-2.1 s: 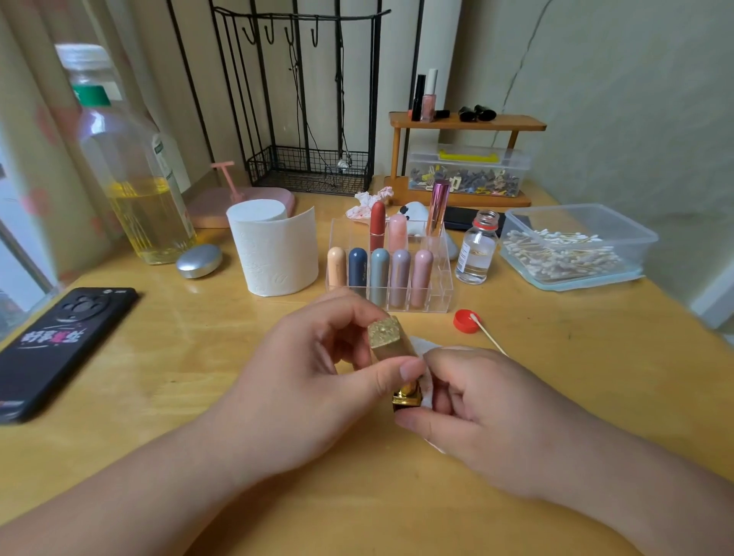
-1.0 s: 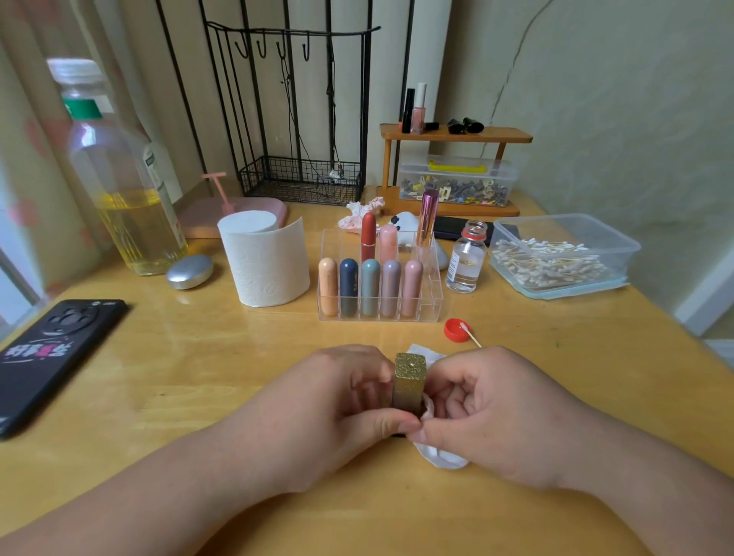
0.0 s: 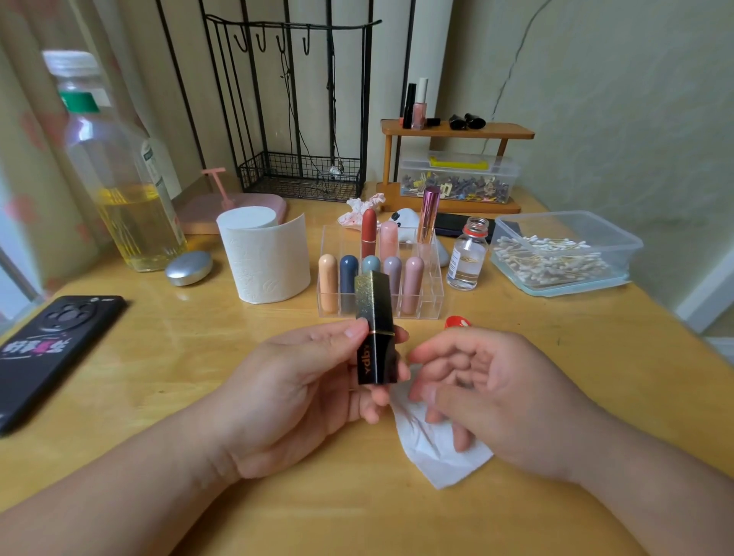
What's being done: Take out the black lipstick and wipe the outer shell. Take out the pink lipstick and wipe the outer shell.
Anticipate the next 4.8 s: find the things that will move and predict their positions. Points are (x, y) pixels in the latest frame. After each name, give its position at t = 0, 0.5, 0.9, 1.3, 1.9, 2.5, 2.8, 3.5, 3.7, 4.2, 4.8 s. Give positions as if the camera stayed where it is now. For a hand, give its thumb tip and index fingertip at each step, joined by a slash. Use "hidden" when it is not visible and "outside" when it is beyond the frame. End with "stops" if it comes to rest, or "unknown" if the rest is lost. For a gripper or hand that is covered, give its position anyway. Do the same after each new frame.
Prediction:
black and gold glitter lipstick: (375, 328) (415, 365) (420, 314) (403, 166) (399, 205) (391, 219) (387, 232) stops
stained white tissue sheet: (432, 433) (437, 432) (446, 407) (408, 359) (405, 365) stops
translucent pink cap: (389, 235) (389, 235) (389, 235) (389, 235) (389, 235) (389, 235) (386, 236) (385, 219) (385, 219) (389, 229) (388, 218)
left hand: (367, 327)/(410, 346) (420, 409)/(403, 393) (420, 422)/(406, 359) (369, 366)/(369, 308) (377, 357)/(380, 338) (376, 358)/(375, 311) stops
right hand: (421, 391)/(408, 364) (414, 371)/(418, 308) (438, 310)/(448, 274) (420, 172)/(417, 136) (407, 200)/(401, 176) (384, 216)/(369, 176) (377, 227)/(358, 198) (375, 219)/(348, 161) (378, 212)/(352, 158) (385, 229)/(361, 200) (382, 206)/(365, 178)

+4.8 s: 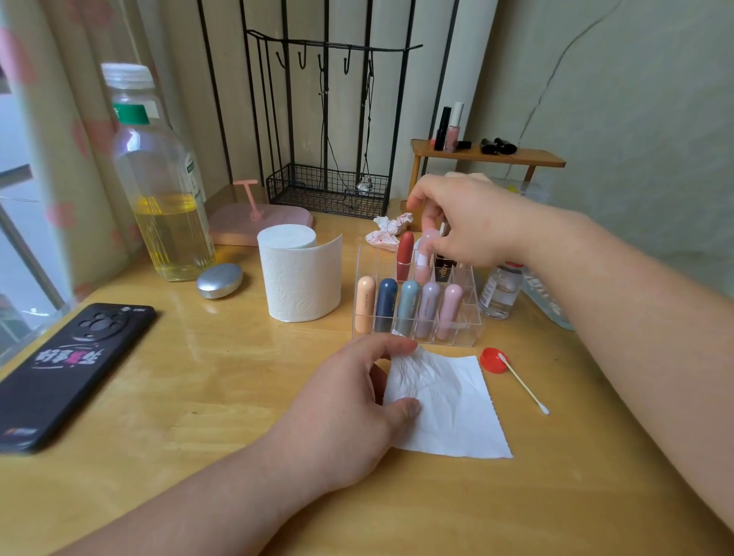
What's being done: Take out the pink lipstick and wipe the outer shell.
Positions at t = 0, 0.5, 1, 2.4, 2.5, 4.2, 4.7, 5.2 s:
stained white tissue sheet: (447, 404) (447, 405) (459, 448) (518, 383) (522, 383) (503, 434) (530, 428) (508, 432)
translucent pink cap: (428, 244) (450, 284) (433, 380) (445, 394) (445, 392) (462, 413) (474, 404) (460, 404)
left hand: (417, 396)/(419, 341) (414, 393)/(413, 335) (443, 414)/(438, 372) (465, 400)/(453, 399) (458, 400)/(452, 402) (471, 387)/(453, 449) (481, 414)/(457, 425) (460, 366)/(452, 446)
right hand: (424, 232)/(407, 203) (440, 291)/(452, 275) (444, 384)/(454, 375) (521, 365)/(489, 359) (519, 373)/(484, 372) (489, 433)/(489, 389) (532, 431)/(492, 363) (498, 434)/(491, 372)

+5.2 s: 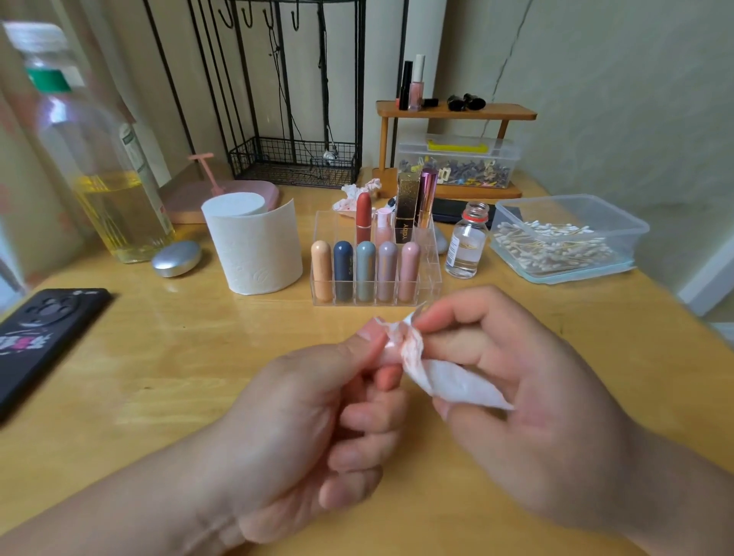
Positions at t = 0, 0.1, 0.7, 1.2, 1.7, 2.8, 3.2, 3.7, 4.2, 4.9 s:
stained white tissue sheet: (442, 376) (441, 376) (464, 370) (457, 378) (477, 366) (471, 355) (468, 346) (405, 369) (411, 381) (411, 385)
translucent pink cap: (388, 351) (395, 353) (403, 359) (392, 377) (399, 354) (398, 348) (385, 357) (377, 352) (390, 361) (390, 366)
cotton swab: hidden hidden hidden hidden hidden hidden hidden hidden (477, 331) (480, 313)
left hand: (390, 314)/(386, 394) (401, 328)/(391, 394) (398, 339)/(398, 411) (421, 335)/(402, 412) (421, 377)/(402, 356) (390, 345)/(417, 365) (395, 353)/(410, 358) (396, 357)/(408, 365) (401, 376)/(407, 356) (398, 378)/(405, 363)
right hand: (436, 380)/(422, 317) (446, 394)/(419, 329) (460, 379)/(427, 282) (464, 413)/(398, 332) (466, 384)/(408, 326) (452, 336)/(424, 313) (459, 330)/(447, 313) (430, 371)/(433, 360) (484, 341)/(496, 351) (479, 298)/(494, 325)

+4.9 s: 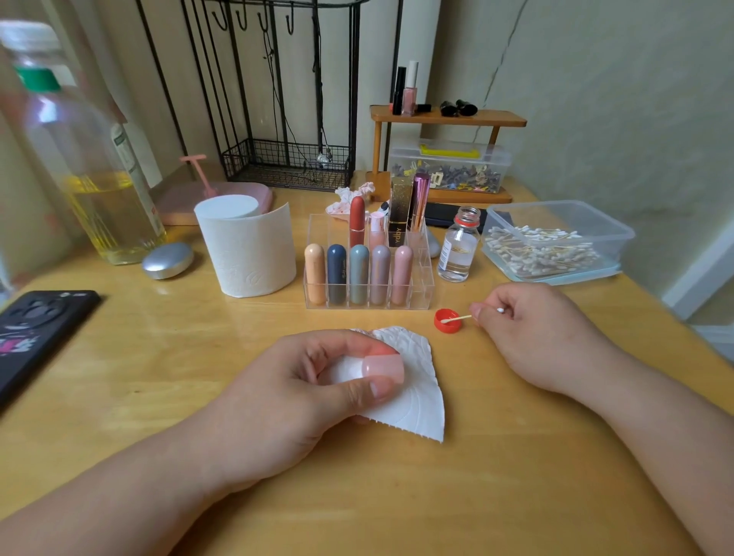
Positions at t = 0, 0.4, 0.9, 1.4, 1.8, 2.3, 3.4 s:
stained white tissue sheet: (404, 387) (404, 385) (399, 367) (411, 394) (410, 394) (409, 397) (403, 414)
translucent pink cap: (383, 369) (380, 364) (370, 343) (381, 361) (381, 365) (382, 369) (387, 380)
cotton swab: (471, 316) (473, 317) (480, 300) (439, 350) (437, 370) (435, 360) (424, 374)
left hand: (390, 381)/(398, 366) (392, 368)/(397, 361) (374, 357)/(393, 346) (384, 378)/(399, 359) (382, 378)/(402, 360) (386, 382)/(402, 368) (388, 389)/(403, 372)
right hand: (470, 302)/(486, 328) (469, 311)/(475, 320) (479, 291)/(483, 314) (444, 347)/(448, 355) (442, 373)/(449, 387) (445, 357)/(458, 388) (434, 367)/(445, 397)

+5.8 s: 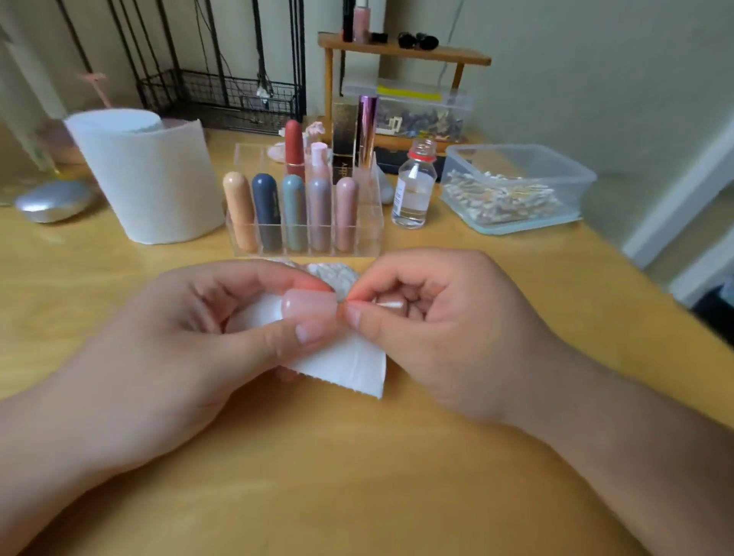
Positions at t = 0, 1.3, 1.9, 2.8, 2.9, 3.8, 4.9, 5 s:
stained white tissue sheet: (338, 344) (333, 335) (350, 301) (399, 235) (385, 257) (374, 284) (358, 310) (357, 310)
translucent pink cap: (310, 311) (302, 312) (307, 315) (293, 270) (291, 275) (295, 276) (280, 288) (281, 291)
cotton swab: (347, 303) (413, 271) (426, 274) hidden hidden hidden hidden hidden
left hand: (334, 327)/(336, 281) (317, 324)/(330, 311) (315, 351)/(332, 301) (283, 243)/(331, 287) (285, 245)/(330, 302) (302, 298)/(315, 275) (281, 247)/(303, 358) (289, 262)/(303, 348)
right hand: (347, 310)/(352, 322) (409, 275)/(426, 291) (409, 237)/(433, 258) (355, 277)/(345, 230) (352, 294)/(334, 284) (363, 326)/(302, 270) (339, 353)/(304, 327) (343, 356)/(315, 338)

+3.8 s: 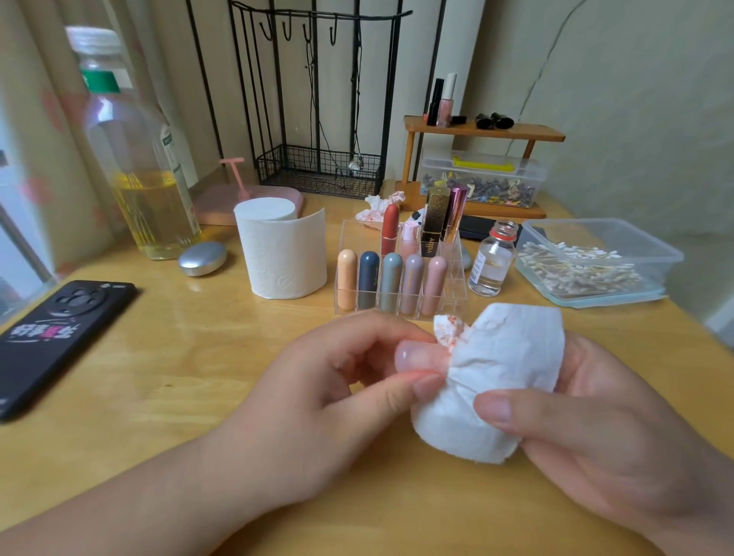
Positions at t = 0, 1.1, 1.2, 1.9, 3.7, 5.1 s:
stained white tissue sheet: (493, 376) (471, 391) (468, 389) (484, 386) (448, 489) (372, 457)
translucent pink cap: (421, 358) (412, 368) (413, 370) (410, 369) (436, 409) (439, 364)
left hand: (430, 379)/(434, 357) (417, 337)/(427, 427) (422, 349)/(428, 419) (428, 368)/(403, 421) (429, 412)/(438, 414) (363, 405)/(366, 394)
right hand: (484, 410)/(432, 357) (450, 424)/(430, 402) (452, 426)/(434, 410) (462, 416)/(426, 361) (439, 436)/(433, 393) (428, 371)/(441, 355)

